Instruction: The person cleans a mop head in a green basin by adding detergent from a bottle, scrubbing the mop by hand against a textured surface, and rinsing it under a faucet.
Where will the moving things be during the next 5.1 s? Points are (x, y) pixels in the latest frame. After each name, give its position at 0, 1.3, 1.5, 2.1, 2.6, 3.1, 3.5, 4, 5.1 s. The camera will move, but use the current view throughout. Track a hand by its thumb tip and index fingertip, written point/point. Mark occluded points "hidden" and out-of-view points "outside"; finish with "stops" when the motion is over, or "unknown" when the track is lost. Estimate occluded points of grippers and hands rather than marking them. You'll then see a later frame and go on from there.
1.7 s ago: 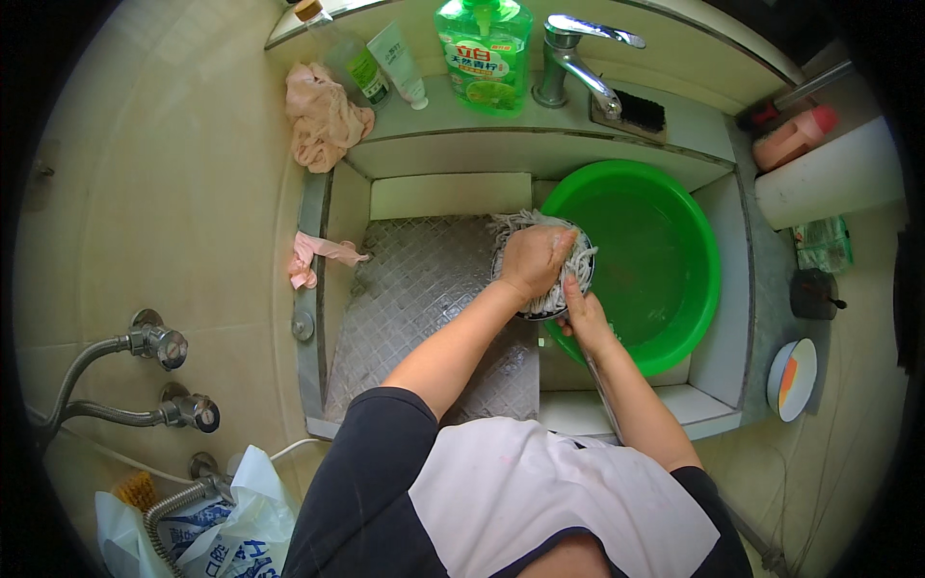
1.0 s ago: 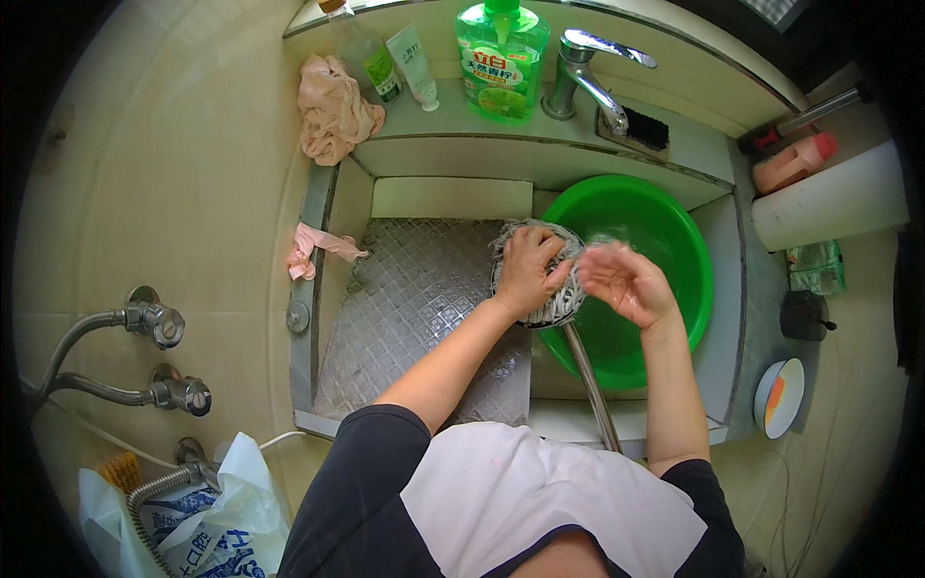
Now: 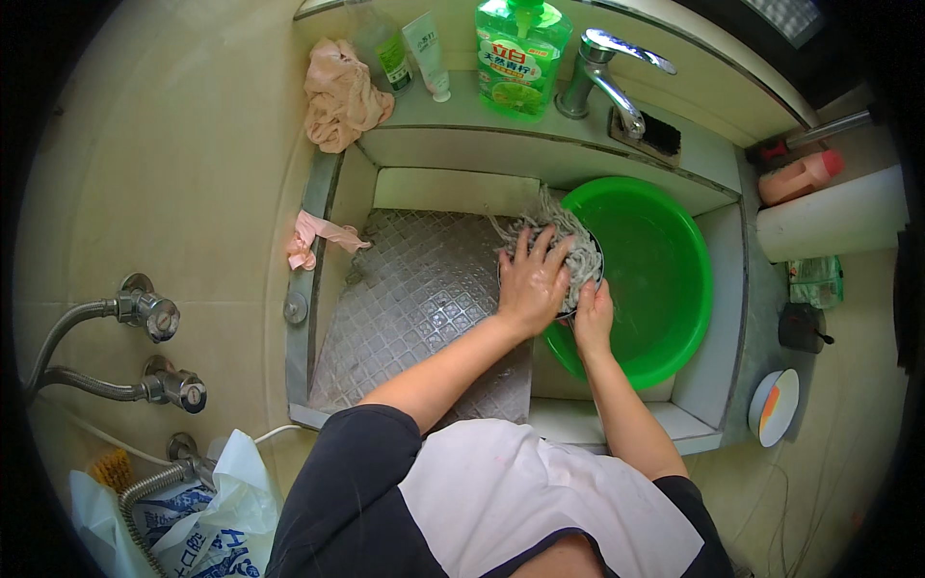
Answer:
grey string mop with metal handle: (555, 260) (552, 269) (547, 257) (534, 264) (548, 264) (537, 261) (529, 256) (548, 254) (539, 248)
left hand: (557, 265)/(558, 236) (560, 224)/(557, 220) (538, 201)/(536, 189) (535, 209)/(546, 193) (562, 242)/(567, 213) (535, 272)/(533, 245) (509, 216)/(508, 206) (562, 218)/(560, 200) (518, 278)/(521, 251)
right hand: (585, 278)/(581, 271) (578, 278)/(574, 286) (571, 270)/(571, 270) (550, 286)/(564, 267) (563, 288)/(569, 274) (562, 289)/(570, 267) (545, 284)/(560, 261) (548, 280)/(562, 267) (557, 274)/(561, 266)

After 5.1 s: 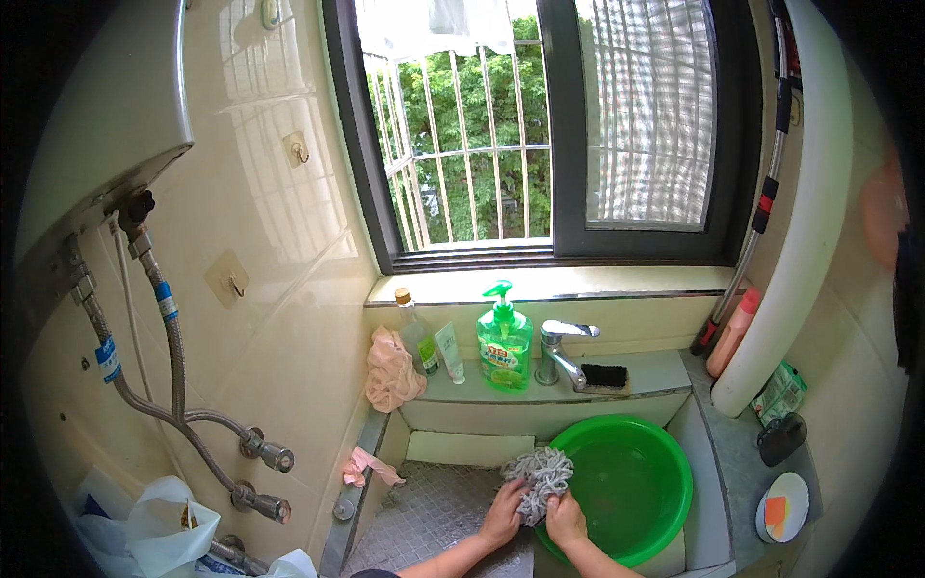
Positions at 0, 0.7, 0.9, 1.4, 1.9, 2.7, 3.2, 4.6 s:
grey string mop with metal handle: (538, 481) (543, 484) (540, 483) (539, 481) (534, 485) (521, 484) (522, 493) (519, 502)
left hand: (524, 506)/(525, 486) (529, 470)/(523, 472) (561, 480)/(554, 469) (530, 458)/(530, 447) (572, 463)/(557, 453) (536, 508)/(532, 498) (466, 460)/(465, 479) (525, 454)/(519, 461)
right hand: (552, 496)/(557, 492) (555, 497)/(559, 493) (552, 500)/(560, 493) (531, 508)/(560, 484) (544, 503)/(555, 503) (548, 494)/(550, 490) (558, 494)/(551, 504) (542, 507)/(547, 516)

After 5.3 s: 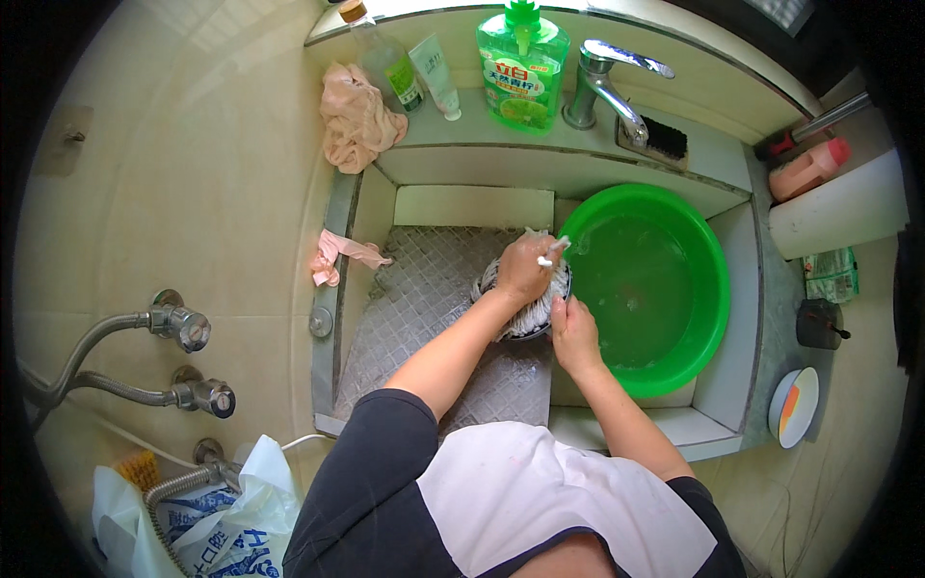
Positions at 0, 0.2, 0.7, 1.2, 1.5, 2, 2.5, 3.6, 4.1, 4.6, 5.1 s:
grey string mop with metal handle: (525, 293) (523, 286) (531, 305) (531, 295) (517, 300) (528, 307) (524, 300) (518, 297) (517, 299) (521, 299) (556, 297)
left hand: (556, 252)/(555, 245) (542, 226)/(541, 209) (575, 281)/(566, 273) (548, 264)/(551, 254) (548, 271)/(549, 260) (556, 260)/(552, 258) (565, 277)/(559, 261) (565, 287)/(566, 264) (549, 304)/(550, 277) (557, 296)/(547, 286) (557, 331)/(543, 337)
right hand: (556, 299)/(560, 309) (555, 294)/(557, 308) (575, 299)/(563, 317) (674, 289)/(676, 289) (587, 268)/(567, 278) (566, 301)/(580, 278) (560, 297)/(576, 276) (625, 270)/(607, 270) (558, 316)/(574, 289) (533, 344)/(578, 281) (561, 344)/(614, 292)

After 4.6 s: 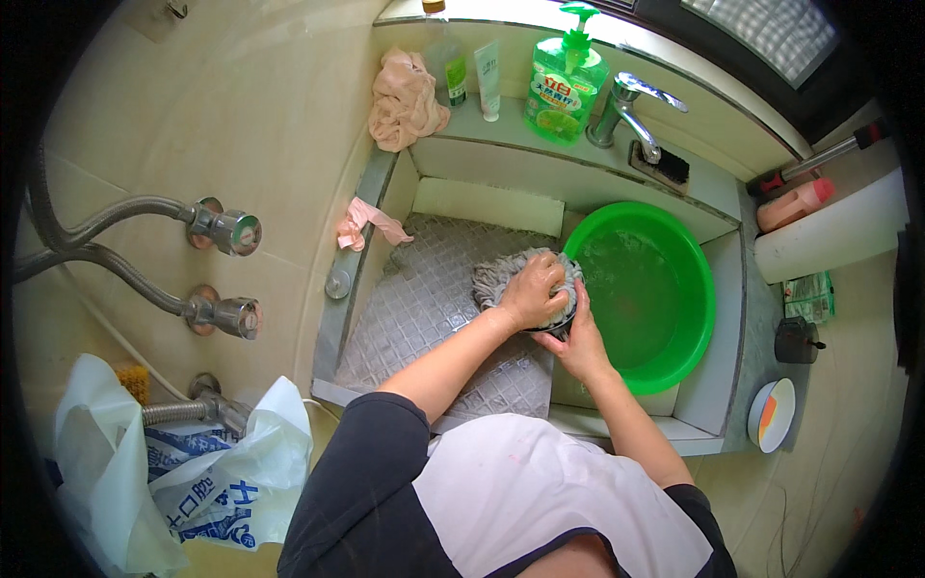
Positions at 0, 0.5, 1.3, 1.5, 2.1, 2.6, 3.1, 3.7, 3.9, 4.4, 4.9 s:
grey string mop with metal handle: (530, 290) (566, 288) (562, 291) (554, 299) (551, 296) (541, 301) (531, 293) (535, 297) (536, 293) (535, 290) (541, 279)
left hand: (563, 292)/(555, 282) (565, 318)/(552, 322) (585, 292)/(587, 261) (568, 288)/(563, 273) (546, 293)/(551, 267) (563, 283)/(561, 273) (561, 277)/(562, 257) (571, 285)/(565, 275) (575, 294)/(579, 273) (565, 253)/(555, 262) (548, 305)/(528, 266)
right hand: (537, 334)/(583, 279) (567, 332)/(616, 291) (557, 334)/(604, 292) (545, 343)/(587, 292) (538, 342)/(582, 293) (606, 304)/(601, 307) (596, 274)/(574, 283) (602, 271)/(586, 279) (566, 327)/(575, 311) (560, 348)/(577, 307) (558, 343)/(567, 312)

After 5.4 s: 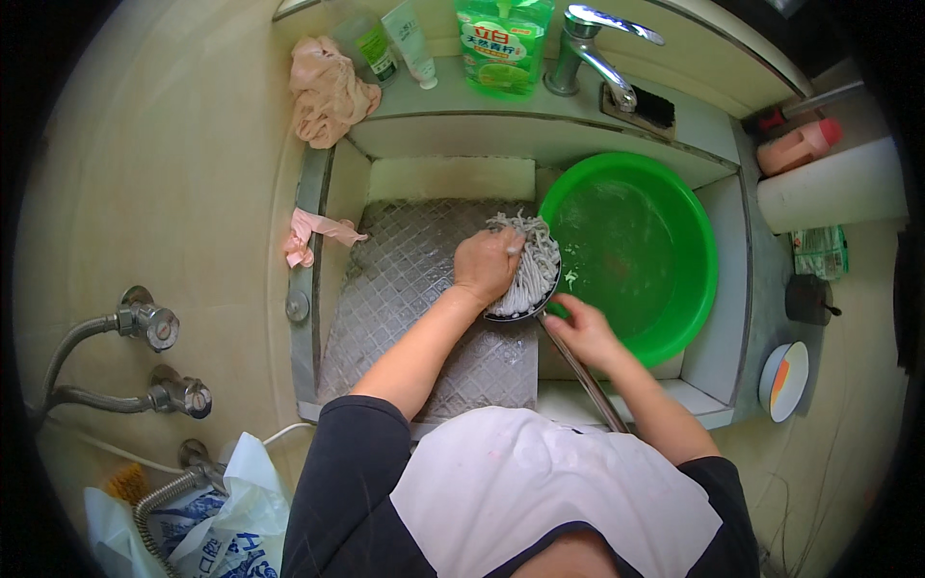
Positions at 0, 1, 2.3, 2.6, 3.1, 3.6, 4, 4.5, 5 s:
grey string mop with metal handle: (516, 267) (511, 263) (511, 268) (509, 269) (509, 259) (507, 257) (501, 267) (513, 249) (509, 245)
left hand: (522, 245)/(511, 238) (539, 279)/(560, 260) (512, 236)/(510, 231) (512, 233)/(506, 236) (532, 258)/(535, 234) (531, 267)/(498, 214) (512, 285)/(481, 229) (515, 273)/(487, 221) (515, 265)/(503, 215)
right hand: (547, 321)/(551, 305) (651, 253)/(656, 257) (521, 262)/(527, 240) (519, 256)/(525, 241) (659, 238)/(671, 231) (541, 216)/(538, 209) (498, 251)/(498, 230) (540, 184)/(525, 187) (629, 237)/(614, 236)

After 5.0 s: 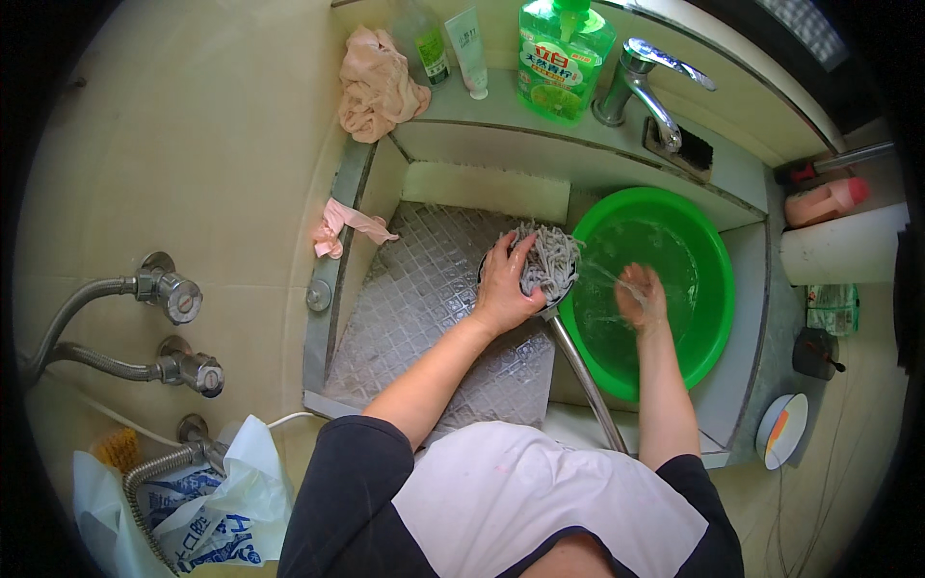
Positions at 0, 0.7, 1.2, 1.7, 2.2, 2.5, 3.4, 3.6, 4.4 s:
left hand: (535, 286)/(530, 236) (540, 288)/(535, 257) (553, 305)/(561, 289) (560, 307)/(574, 291) (555, 307)/(565, 288) (531, 295)/(507, 239) (524, 257)/(523, 247) (538, 253)/(528, 227) (560, 297)/(559, 272)
right hand: (647, 270)/(633, 268) (560, 290)/(574, 279) (659, 278)/(647, 274) (676, 267)/(682, 265) (569, 230)/(564, 221) (542, 279)/(529, 253) (567, 221)/(562, 218) (593, 253)/(591, 243) (568, 274)/(565, 261)

